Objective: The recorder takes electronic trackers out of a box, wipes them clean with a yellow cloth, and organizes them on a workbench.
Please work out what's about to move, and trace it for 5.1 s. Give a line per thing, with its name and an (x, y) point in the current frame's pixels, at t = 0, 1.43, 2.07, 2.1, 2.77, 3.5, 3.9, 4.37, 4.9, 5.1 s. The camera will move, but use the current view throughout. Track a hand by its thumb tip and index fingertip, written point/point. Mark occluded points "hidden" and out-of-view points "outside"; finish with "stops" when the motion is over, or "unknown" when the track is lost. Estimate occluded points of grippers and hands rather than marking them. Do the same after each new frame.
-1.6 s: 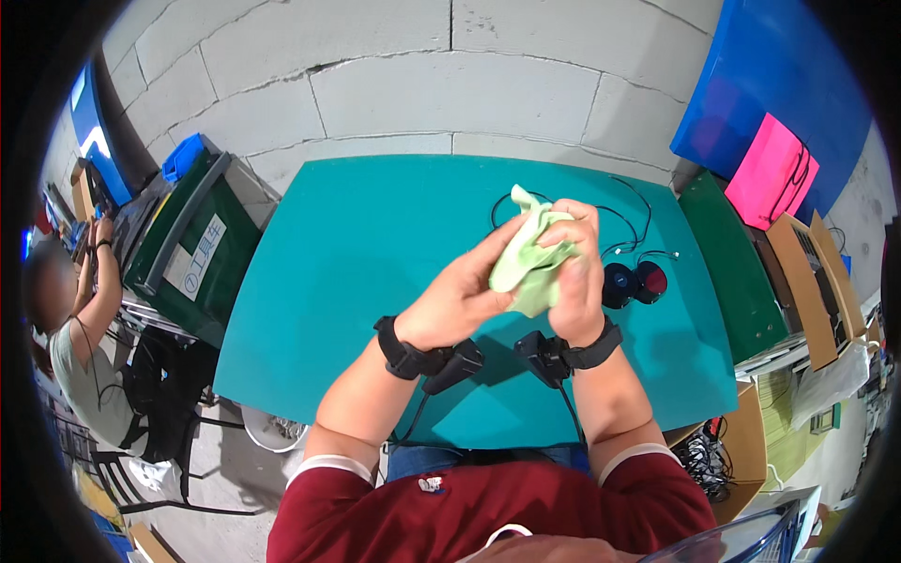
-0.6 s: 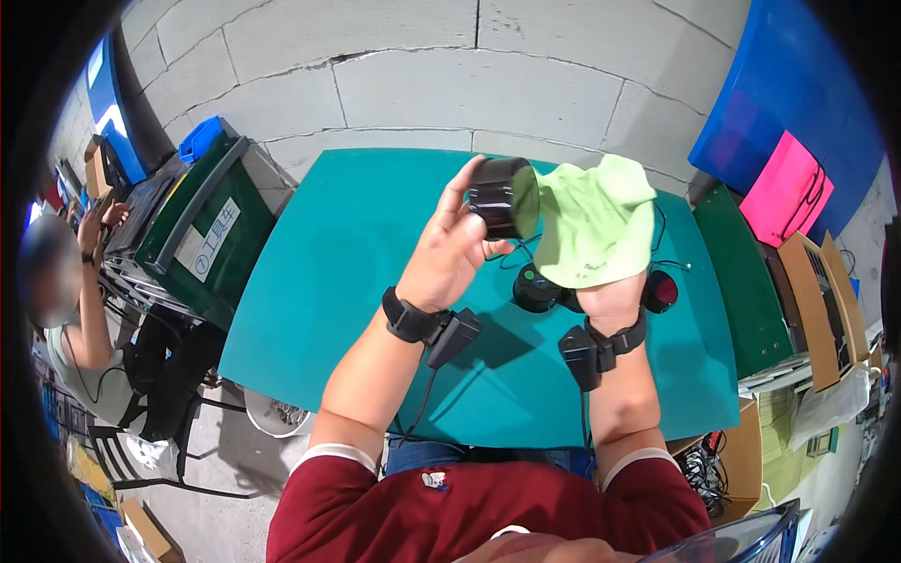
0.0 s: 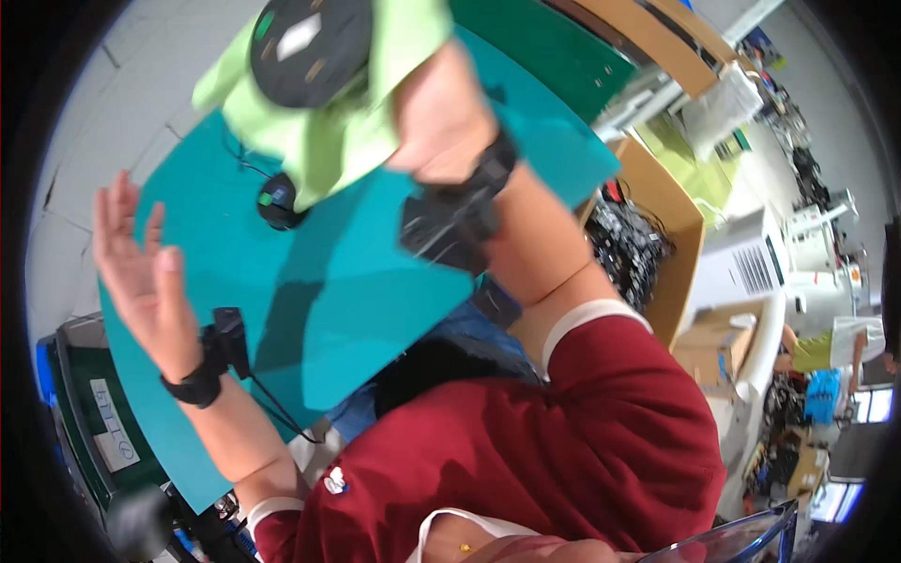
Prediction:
yellow-green cleaning cloth: (335, 129) (761, 241) (559, 295) (558, 296) (643, 261) (246, 111) (169, 196) (223, 146) (250, 82) (249, 84)
round black tracker with plain top: (310, 45) (757, 221) (559, 299) (558, 299) (564, 292) hidden hidden hidden hidden hidden
round black tracker with blue and green stickers: (282, 201) (285, 181) (179, 256) (179, 261) (167, 264) (119, 253) (142, 223) (192, 192) (146, 201) (130, 219)
left hand: (172, 238)/(114, 182) (291, 186)/(269, 133) (157, 255)/(172, 234) (159, 264)/(172, 242) (142, 280)/(166, 243) (84, 289)/(126, 204) (127, 220)/(151, 195) (131, 241)/(135, 216) (132, 224)/(161, 171) (113, 242)/(139, 175)
right hand: outside/(301, 16) (781, 220)/(766, 206) (561, 293)/(562, 282) (558, 298)/(558, 286) (657, 255)/(649, 250) (329, 7)/(246, 31) (184, 211)/(165, 184) (208, 114)/(193, 130) (292, 26)/(230, 35) (290, 31)/(228, 34)

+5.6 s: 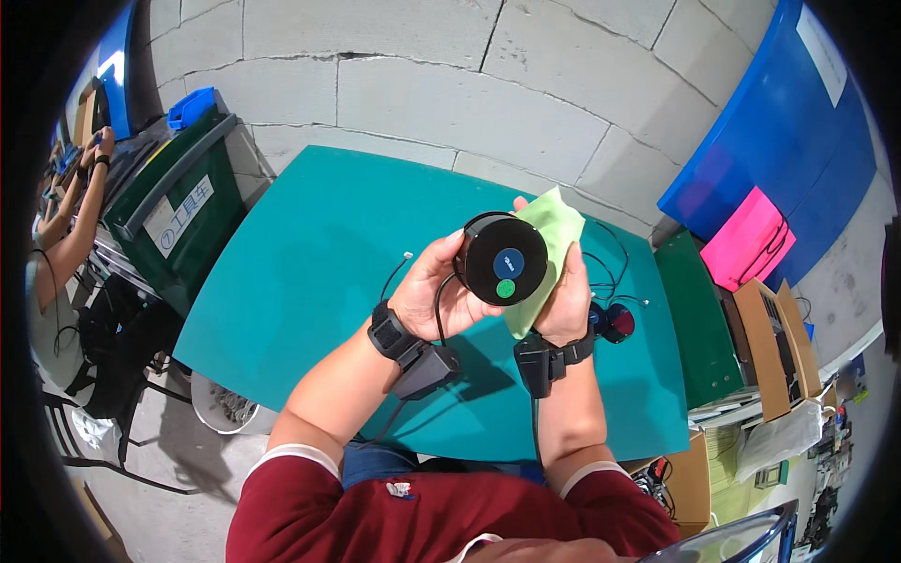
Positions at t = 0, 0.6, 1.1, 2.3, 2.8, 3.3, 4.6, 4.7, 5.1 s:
yellow-green cleaning cloth: (550, 242) (545, 247) (535, 225) (520, 237) (486, 289) (562, 267) (523, 278) (516, 275) (529, 270)
round black tracker with blue and green stickers: (501, 259) (498, 264) (506, 286) (516, 311) (512, 289) (495, 268) (520, 268) (511, 263) (515, 260)
left hand: (447, 225)/(504, 230) (451, 234)/(499, 239) (460, 249)/(512, 255) (478, 283)/(528, 280) (473, 255)/(525, 264) (480, 240)/(503, 248) (516, 297)/(513, 237) (510, 279)/(515, 247) (521, 280)/(518, 250)
right hand: (579, 239)/(541, 203) (571, 240)/(536, 214) (568, 236)/(528, 212) (531, 248)/(512, 222) (548, 247)/(500, 217) (604, 238)/(591, 206) (528, 277)/(524, 265) (520, 282)/(519, 263) (542, 273)/(526, 251)

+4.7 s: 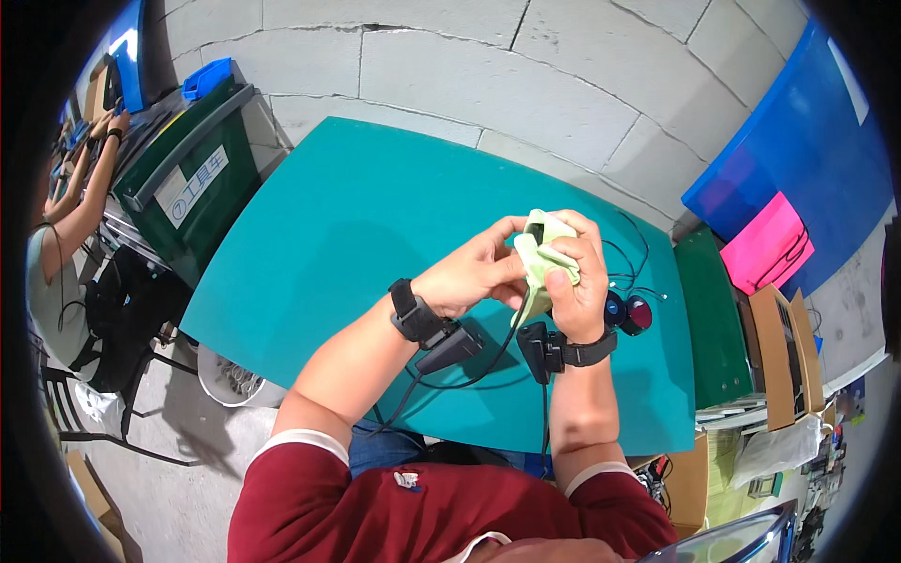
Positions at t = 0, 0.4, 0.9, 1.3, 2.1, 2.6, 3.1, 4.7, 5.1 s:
yellow-green cleaning cloth: (543, 259) (557, 254) (585, 280) (595, 272) (671, 297) (669, 300) (680, 279) (661, 278) (559, 295)
round black tracker with blue and green stickers: (538, 246) (542, 244) (565, 281) (566, 292) (245, 149) (349, 149) (390, 221) (394, 244) (394, 244)
left hand: (537, 262)/(541, 230) (548, 264)/(545, 234) (559, 304)/(558, 236) (565, 322)/(571, 249) (287, 134)/(221, 158) (350, 143)/(329, 145) (399, 222)/(400, 207) (406, 195)/(395, 140) (405, 218)/(391, 170)
right hand: (548, 267)/(547, 247) (571, 259)/(555, 234) (618, 246)/(582, 259) (636, 236)/(596, 248) (711, 277)/(705, 263) (708, 280)/(705, 259) (710, 275)/(699, 237) (704, 270)/(685, 247) (589, 273)/(583, 259)

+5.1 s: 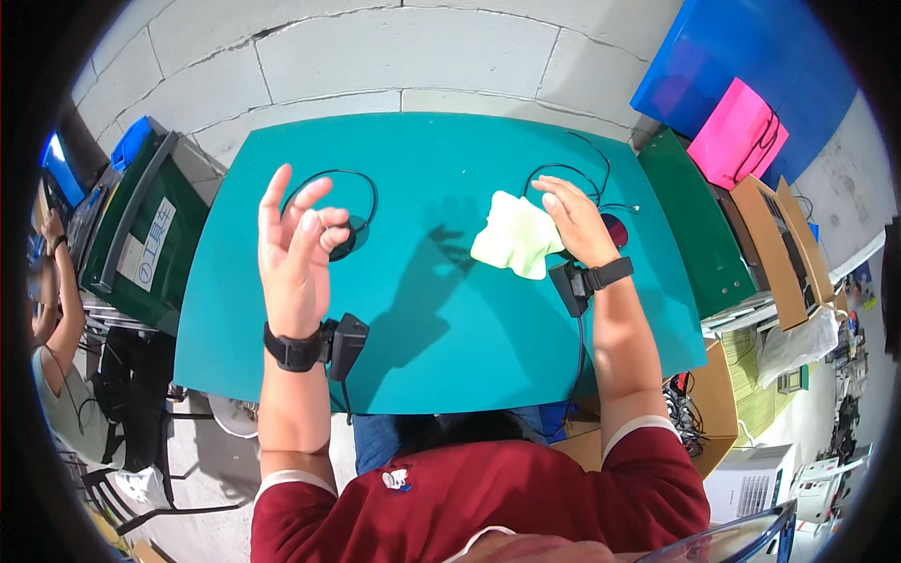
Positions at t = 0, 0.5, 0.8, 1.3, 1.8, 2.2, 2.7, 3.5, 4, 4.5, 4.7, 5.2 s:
yellow-green cleaning cloth: (517, 235) (505, 234) (517, 154) (568, 156) (546, 166) (495, 181) (557, 186) (602, 149) (511, 193) (403, 242) (389, 229) (644, 195)
round black tracker with plain top: (524, 221) (528, 193) (530, 173) (547, 187) (529, 198) (489, 203) (542, 219) (466, 145) (490, 182) (410, 247) (397, 243) (397, 243)
left hand: (311, 211)/(292, 168) (397, 175)/(375, 119) (468, 194)/(454, 118) (523, 251)/(511, 152) (518, 251)/(506, 148) (484, 197)/(491, 161) (531, 266)/(538, 172) (416, 141)/(475, 125) (487, 195)/(460, 128) (108, 319)/(83, 255) (104, 324)/(80, 256) (118, 296)/(101, 219)
right hand: (541, 203)/(533, 190) (502, 252)/(496, 224) (562, 151)/(526, 139) (606, 160)/(563, 137) (591, 164)/(535, 147) (488, 218)/(500, 181) (598, 166)/(561, 175) (658, 160)/(627, 123) (520, 162)/(502, 143) (408, 263)/(395, 241) (395, 226)/(382, 215) (679, 180)/(647, 170)

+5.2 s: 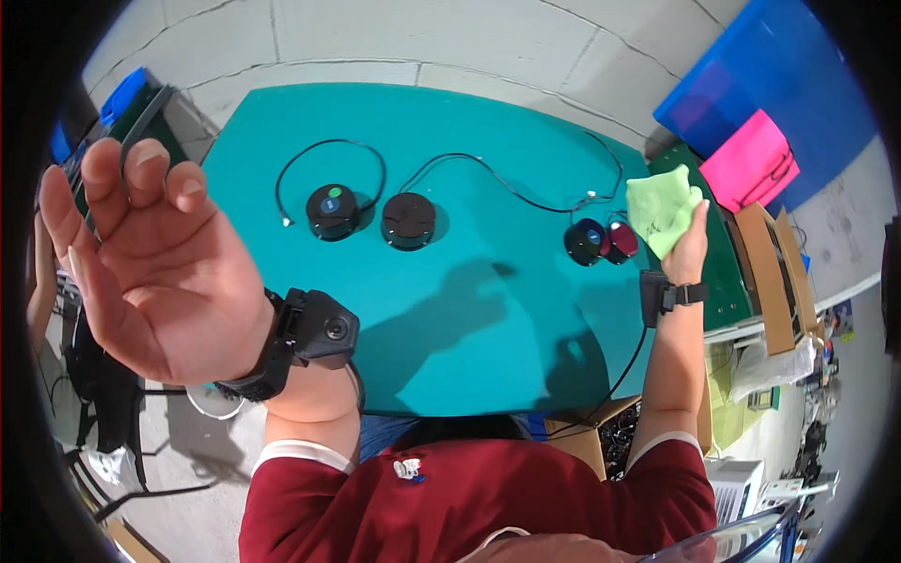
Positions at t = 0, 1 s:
yellow-green cleaning cloth: (662, 208) (548, 249)
left hand: (79, 292)/(63, 179) (447, 109)/(428, 54)
right hand: (699, 200)/(667, 184) (550, 261)/(545, 227)

